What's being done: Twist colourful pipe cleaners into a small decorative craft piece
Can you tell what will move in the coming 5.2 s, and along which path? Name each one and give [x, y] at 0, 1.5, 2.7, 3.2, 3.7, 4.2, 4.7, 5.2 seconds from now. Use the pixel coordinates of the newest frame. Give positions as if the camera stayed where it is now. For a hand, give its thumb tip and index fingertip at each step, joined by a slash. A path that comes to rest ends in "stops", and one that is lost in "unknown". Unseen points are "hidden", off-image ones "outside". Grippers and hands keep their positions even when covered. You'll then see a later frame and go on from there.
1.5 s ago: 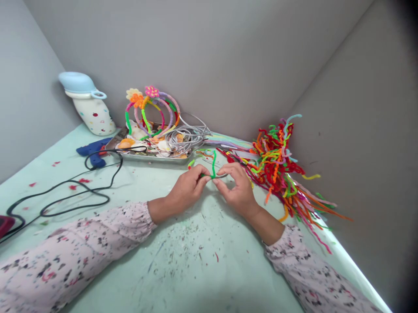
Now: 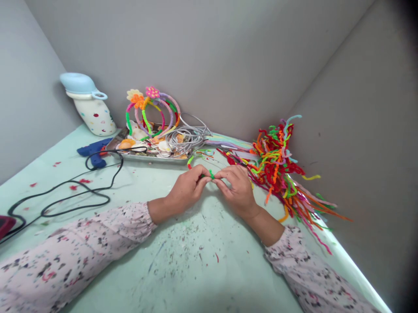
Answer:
green pipe cleaner twisted on a thin wire headband: [212, 176] [213, 182] [215, 185] [216, 185] [214, 183] [209, 185] [212, 180] [214, 182]

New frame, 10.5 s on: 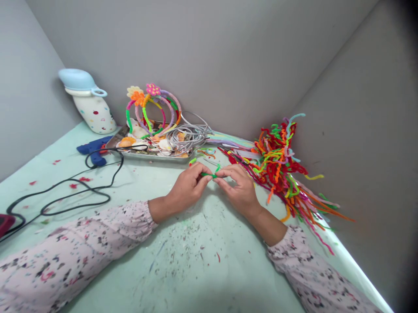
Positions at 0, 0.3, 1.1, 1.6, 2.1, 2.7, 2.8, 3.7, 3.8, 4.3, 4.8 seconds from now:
right hand: [216, 179]/[216, 176] [216, 179]/[216, 178] [216, 180]/[217, 179] [217, 179]/[217, 181] [218, 177]/[217, 183] [219, 178]/[217, 185] [218, 177]/[217, 184] [219, 177]/[218, 186] [219, 178]/[218, 187] [220, 181]/[216, 178] [217, 181]/[215, 177]

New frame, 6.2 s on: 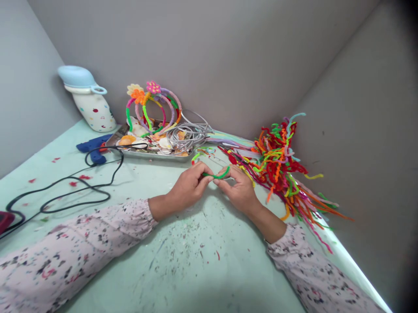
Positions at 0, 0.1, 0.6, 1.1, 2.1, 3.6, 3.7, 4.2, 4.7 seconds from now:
right hand: [215, 180]/[220, 181] [215, 180]/[219, 180] [218, 177]/[220, 182] [218, 177]/[219, 181] [216, 180]/[219, 183] [217, 179]/[218, 184] [217, 179]/[219, 184] [218, 176]/[221, 185] [223, 174]/[225, 173]

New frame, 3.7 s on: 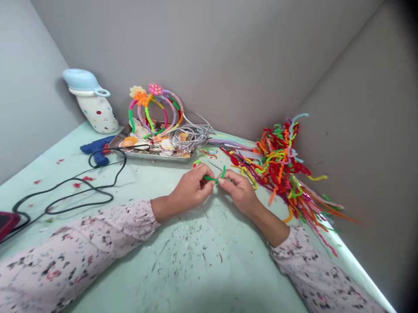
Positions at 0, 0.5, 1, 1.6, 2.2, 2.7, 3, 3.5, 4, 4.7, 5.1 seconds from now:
right hand: [219, 180]/[222, 186] [221, 177]/[223, 186] [226, 175]/[228, 174] [218, 181]/[220, 178] [218, 181]/[220, 180] [220, 180]/[220, 180] [219, 179]/[218, 182] [219, 179]/[219, 183] [220, 179]/[218, 185] [221, 177]/[220, 186] [220, 184]/[219, 181]

